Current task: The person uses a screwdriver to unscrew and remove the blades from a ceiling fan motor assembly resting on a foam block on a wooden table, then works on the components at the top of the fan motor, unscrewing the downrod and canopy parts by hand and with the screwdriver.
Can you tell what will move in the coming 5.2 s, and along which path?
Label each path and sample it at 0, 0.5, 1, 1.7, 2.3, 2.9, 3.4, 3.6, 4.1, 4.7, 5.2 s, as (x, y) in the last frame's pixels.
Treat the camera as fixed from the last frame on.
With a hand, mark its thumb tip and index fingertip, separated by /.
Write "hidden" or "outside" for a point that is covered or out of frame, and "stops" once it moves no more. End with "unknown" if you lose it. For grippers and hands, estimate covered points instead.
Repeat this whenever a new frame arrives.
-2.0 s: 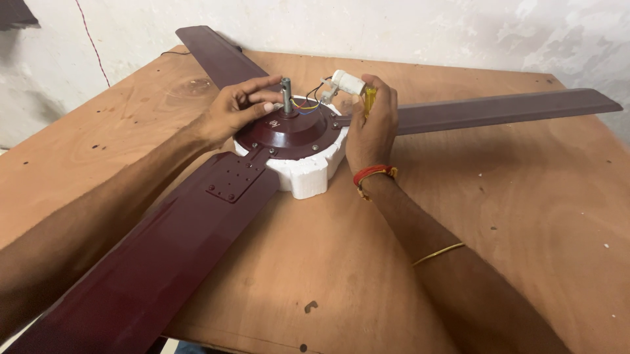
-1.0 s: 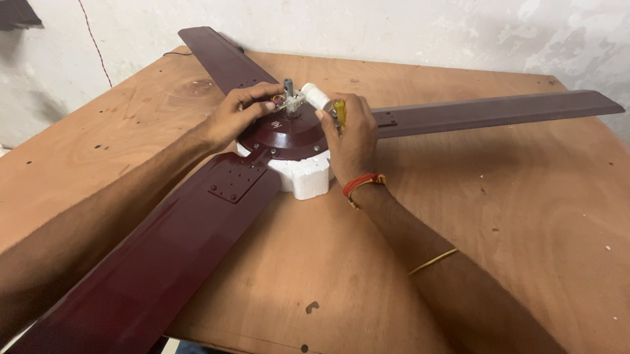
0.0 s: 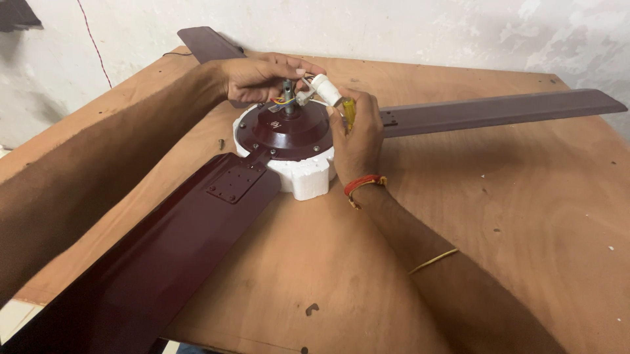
yellow-handled screwdriver: (349, 112) (346, 114) (345, 116) (336, 119) (320, 118) (322, 94) (333, 90) (329, 95) (325, 98) (326, 98) (333, 94)
white capacitor with bracket and wires: (326, 90) (324, 98) (325, 99) (315, 104) (313, 98) (308, 99) (311, 99) (312, 99) (306, 97) (308, 80) (313, 78)
left hand: (302, 72)/(321, 76) (285, 85)/(294, 87) (283, 80)/(294, 84) (298, 119)/(305, 78) (302, 118)/(302, 89) (303, 116)/(305, 94) (291, 96)/(300, 89) (296, 107)/(301, 88) (299, 113)/(301, 87) (298, 112)/(295, 69) (300, 111)/(312, 64)
right hand: (335, 111)/(344, 93) (335, 113)/(341, 93) (335, 115)/(340, 97) (321, 117)/(329, 97) (315, 121)/(315, 108) (316, 109)/(327, 98) (322, 106)/(321, 102) (315, 111)/(318, 104) (308, 110)/(311, 103) (310, 108)/(310, 105) (315, 95)/(312, 87)

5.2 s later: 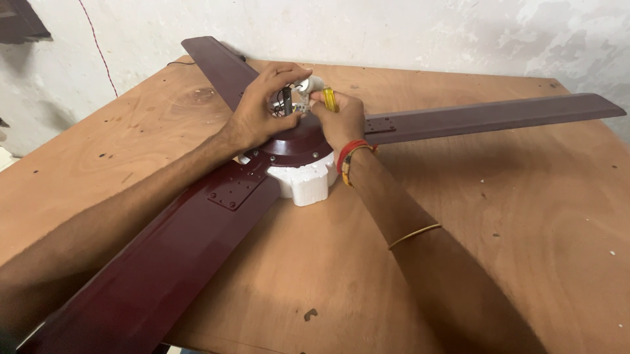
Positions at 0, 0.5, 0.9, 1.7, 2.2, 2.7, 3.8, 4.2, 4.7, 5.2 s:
left hand: (299, 118)/(310, 72) (298, 120)/(308, 72) (301, 121)/(309, 73) (300, 115)/(298, 73) (303, 116)/(298, 75) (292, 96)/(289, 79) (280, 86)/(291, 81) (283, 89)/(293, 84) stops
right hand: (313, 102)/(311, 94) (312, 103)/(309, 100) (312, 105)/(313, 98) (303, 108)/(319, 77) (304, 107)/(322, 83) (309, 106)/(331, 90) (304, 108)/(330, 88) stops

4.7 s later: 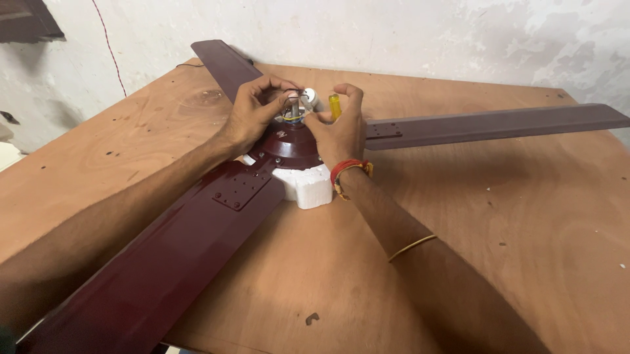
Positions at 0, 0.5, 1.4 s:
left hand: (292, 97)/(296, 91) (293, 97)/(298, 92) (283, 83)/(297, 91)

